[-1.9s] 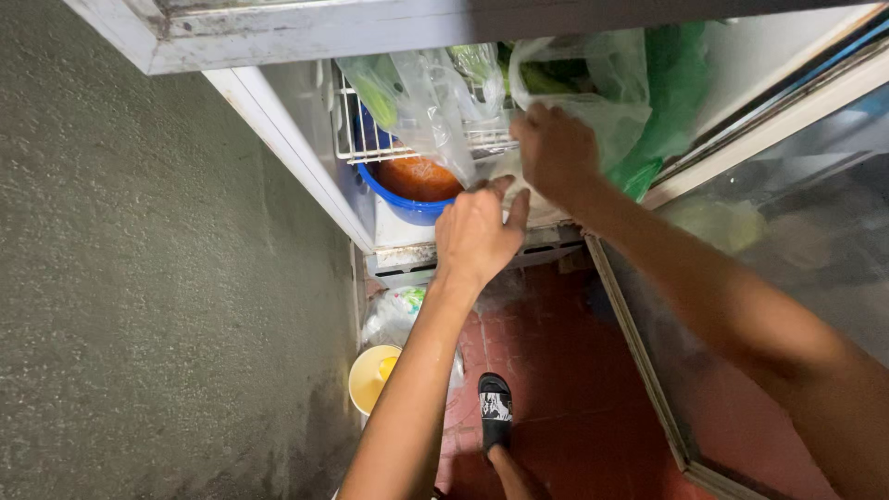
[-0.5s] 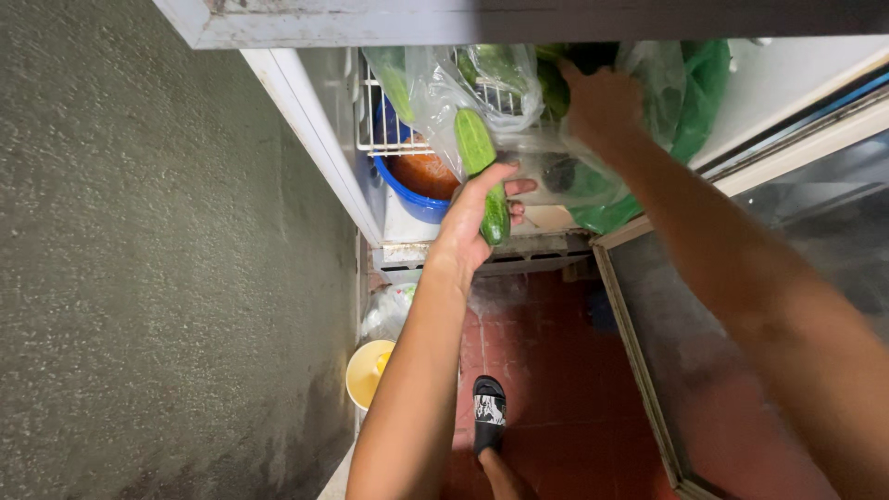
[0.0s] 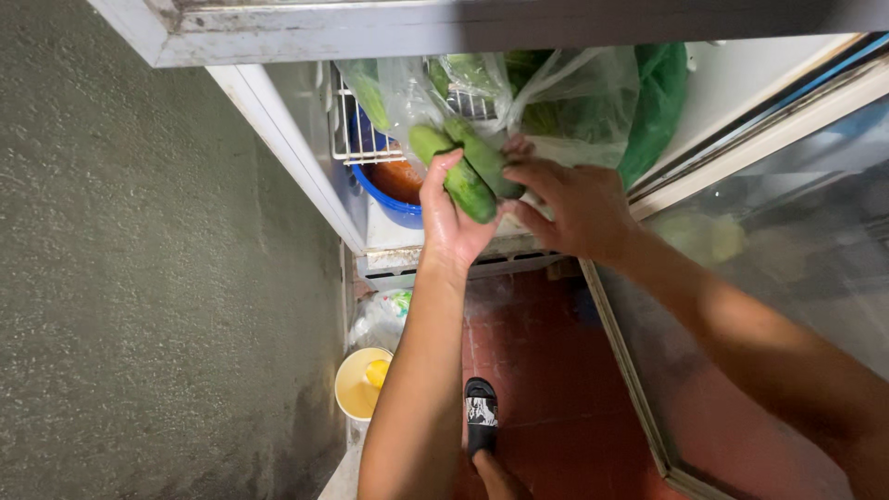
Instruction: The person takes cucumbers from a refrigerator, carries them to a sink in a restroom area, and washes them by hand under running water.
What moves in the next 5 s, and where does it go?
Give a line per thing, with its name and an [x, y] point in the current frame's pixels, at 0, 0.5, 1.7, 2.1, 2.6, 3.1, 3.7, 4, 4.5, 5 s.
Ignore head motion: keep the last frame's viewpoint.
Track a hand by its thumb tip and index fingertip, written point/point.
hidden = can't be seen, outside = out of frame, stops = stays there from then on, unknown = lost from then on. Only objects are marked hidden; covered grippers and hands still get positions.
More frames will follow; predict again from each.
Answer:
bunch of large cucumbers: [467, 167] [450, 180] [451, 173] [451, 168] [418, 183] [434, 192] [428, 198] [416, 199] [409, 209] [411, 213]
left hand: [455, 155]/[490, 142] [462, 180]/[478, 168] [417, 165]/[467, 127] [407, 174]/[455, 152] [367, 194]/[430, 149] [394, 200]/[443, 159] [379, 214]/[428, 188] [364, 221]/[426, 168] [353, 229]/[417, 188] [355, 233]/[418, 193]
right hand: [518, 190]/[521, 166] [546, 70]/[549, 57] [542, 104]/[558, 84] [543, 88]/[535, 93] [474, 96]/[479, 74] [549, 137]/[548, 121] [523, 68]/[527, 52] [471, 104]/[472, 71] [513, 103]/[558, 36] [499, 94]/[522, 72]

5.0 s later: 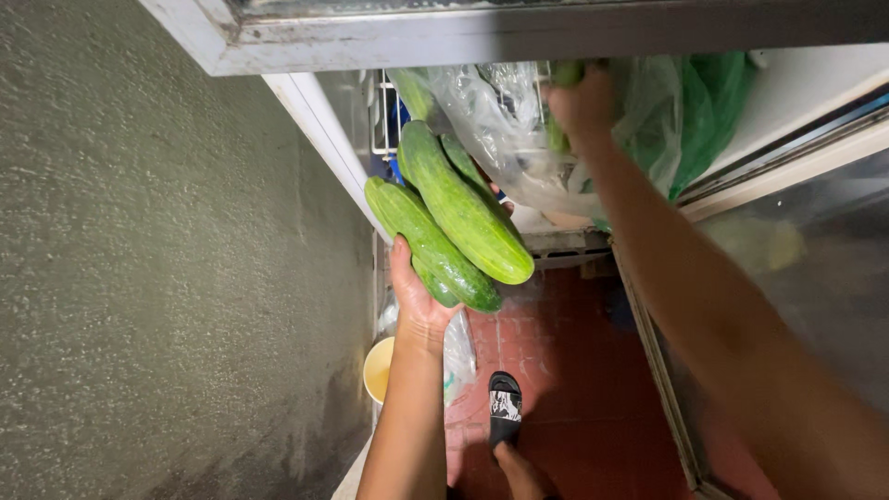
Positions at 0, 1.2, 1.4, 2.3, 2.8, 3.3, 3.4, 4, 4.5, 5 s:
bunch of large cucumbers: [449, 215] [440, 233] [435, 234] [457, 275] outside outside outside outside hidden hidden
bunch of slim cucumbers: hidden hidden [571, 110] [616, 102] outside outside outside outside outside outside
glass refrigerator door: [767, 319] [767, 319] [767, 319] [767, 319] [767, 319] [767, 319] [828, 297] [740, 283] hidden hidden
left hand: [393, 235]/[457, 194] [379, 252]/[448, 187] [371, 256]/[442, 186] [389, 309]/[457, 220] outside/[493, 417] outside outside unknown
right hand: [543, 88]/[568, 66] [509, 87]/[535, 75] [550, 64]/[578, 47] [650, 47]/[611, 62] outside/[879, 327] outside outside outside outside outside

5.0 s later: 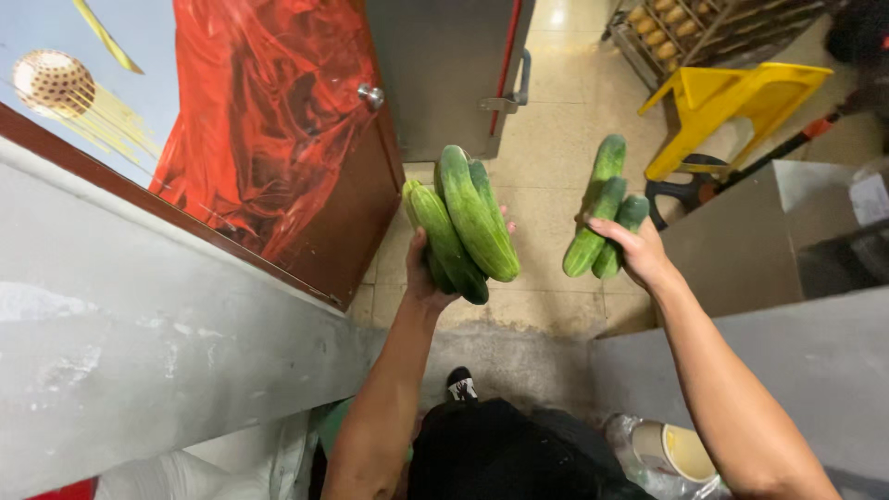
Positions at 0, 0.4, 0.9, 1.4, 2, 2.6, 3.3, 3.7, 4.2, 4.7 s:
bunch of large cucumbers: [461, 222] [393, 130] [377, 68] [410, 79] [551, 85] [624, 50] [393, 49] [215, 44] [46, 32] [28, 7]
bunch of slim cucumbers: [604, 211] [469, 97] [399, 105] [386, 112] [457, 107] [532, 101] outside outside outside outside
brown door with red poster: [250, 125] [250, 125] [250, 125] [288, 120] [340, 122] [392, 233] [296, 499] [296, 499] [296, 499] hidden
left hand: [415, 229]/[482, 195] [355, 141]/[388, 104] [361, 88]/[359, 53] [415, 99]/[392, 89] [579, 103]/[528, 94] [641, 68]/[595, 51] [396, 61]/[364, 43] [203, 57]/[200, 35] [11, 41]/[43, 22] outside/[26, 7]
right hand: [595, 224]/[588, 204] [470, 124]/[467, 106] [421, 115]/[397, 110] [407, 116]/[387, 117] [485, 172]/[472, 180] [525, 119]/[525, 123] outside outside outside outside

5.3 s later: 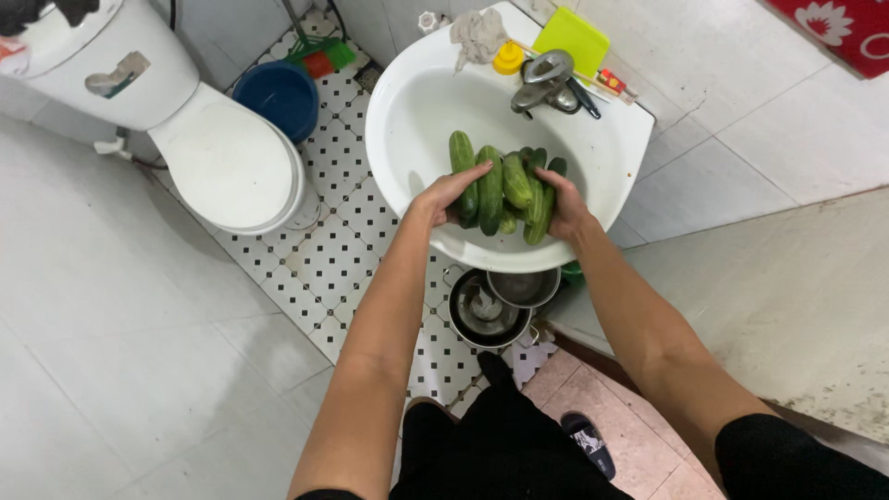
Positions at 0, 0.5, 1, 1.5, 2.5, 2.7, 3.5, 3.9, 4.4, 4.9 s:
bunch of large cucumbers: [486, 183] [475, 138] hidden hidden hidden hidden hidden hidden hidden hidden
bunch of slim cucumbers: [539, 194] [519, 171] hidden hidden hidden hidden hidden hidden hidden hidden
long straight cucumber: hidden hidden [474, 116] [482, 132] [485, 110] [488, 124] [497, 125] [505, 112] [505, 108] [615, 76]
left hand: [490, 164]/[482, 180] [474, 147]/[457, 153] [486, 148]/[485, 144] [465, 155]/[456, 150] [477, 161]/[472, 152] [478, 147]/[481, 143] [521, 131]/[523, 147] [495, 122]/[480, 156] [490, 108]/[476, 124] [474, 125]/[483, 105]
right hand: [538, 169]/[516, 171] [540, 148]/[564, 133] [570, 58]/[552, 66] [489, 155]/[489, 135] [499, 123]/[510, 103] [486, 149]/[496, 137] [486, 139]/[506, 134] [496, 111]/[541, 121] [513, 132]/[537, 143] [595, 101]/[650, 96]

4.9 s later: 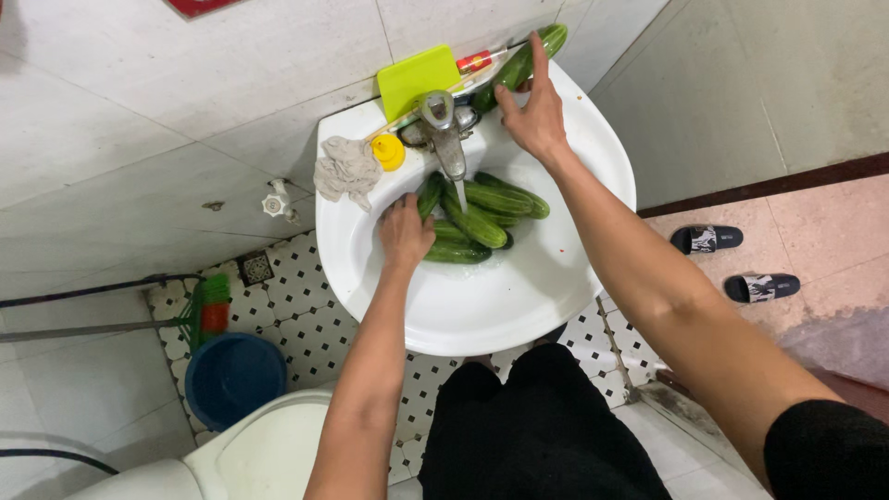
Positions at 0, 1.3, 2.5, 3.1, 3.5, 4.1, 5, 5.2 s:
long straight cucumber: [520, 68] [552, 113] stops
dark-tipped cucumber: hidden [479, 183] [472, 202] [544, 152] [536, 75] [546, 80] stops
curved cucumber: hidden hidden hidden [486, 217] [476, 220] [461, 233] [472, 228] [458, 229]
left hand: [430, 221]/[413, 200] [487, 208]/[469, 204] [458, 205]/[468, 188] [479, 228]/[470, 193] [465, 233]/[457, 207] [437, 241]/[439, 226] [451, 228]/[457, 215] [456, 242]/[450, 241]
right hand: [501, 94]/[536, 39] [534, 172]/[517, 135] [477, 229]/[490, 220] [537, 138]/[534, 124] [539, 85]/[539, 51] [483, 252]/[465, 218] [481, 247]/[493, 240] [474, 220]/[468, 204]

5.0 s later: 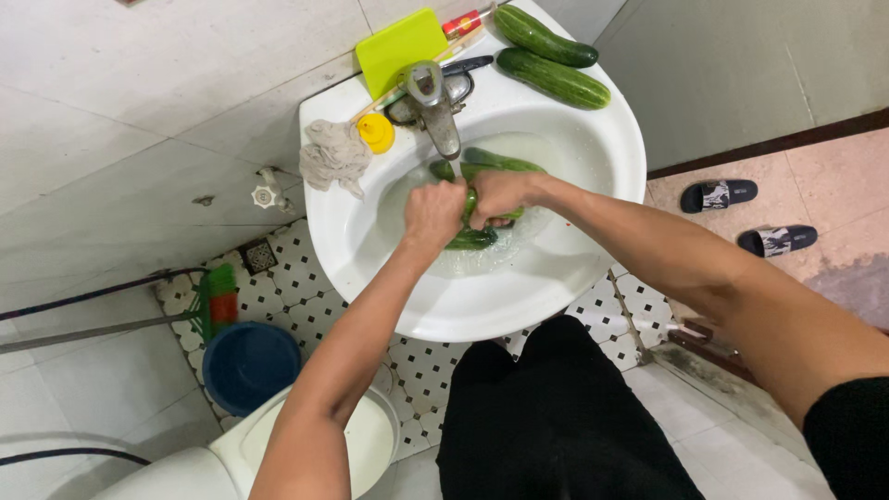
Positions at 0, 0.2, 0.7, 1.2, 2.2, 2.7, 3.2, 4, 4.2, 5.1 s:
curved cucumber: [469, 206] [455, 208] [438, 193] [470, 198] [323, 176] [327, 136] stops
short green cucumber: hidden hidden hidden hidden [467, 187] [463, 187] [450, 183] [448, 204] [473, 203] [484, 203]
left hand: [447, 208]/[453, 193] [453, 222]/[447, 221] [428, 213]/[424, 207] [434, 188]/[439, 179] [296, 199]/[291, 187] [337, 172]/[287, 164] [454, 166]/[461, 168] [452, 228]/[443, 224] [437, 215]/[441, 196] [445, 159]/[446, 160]
right hand: [480, 227]/[492, 217] [470, 199]/[463, 183] [455, 213]/[437, 183] [461, 224]/[457, 217] [487, 178]/[486, 174] [473, 208]/[483, 180] [460, 219]/[467, 176] [467, 208]/[444, 187] [458, 230]/[465, 226] [480, 177]/[468, 168]

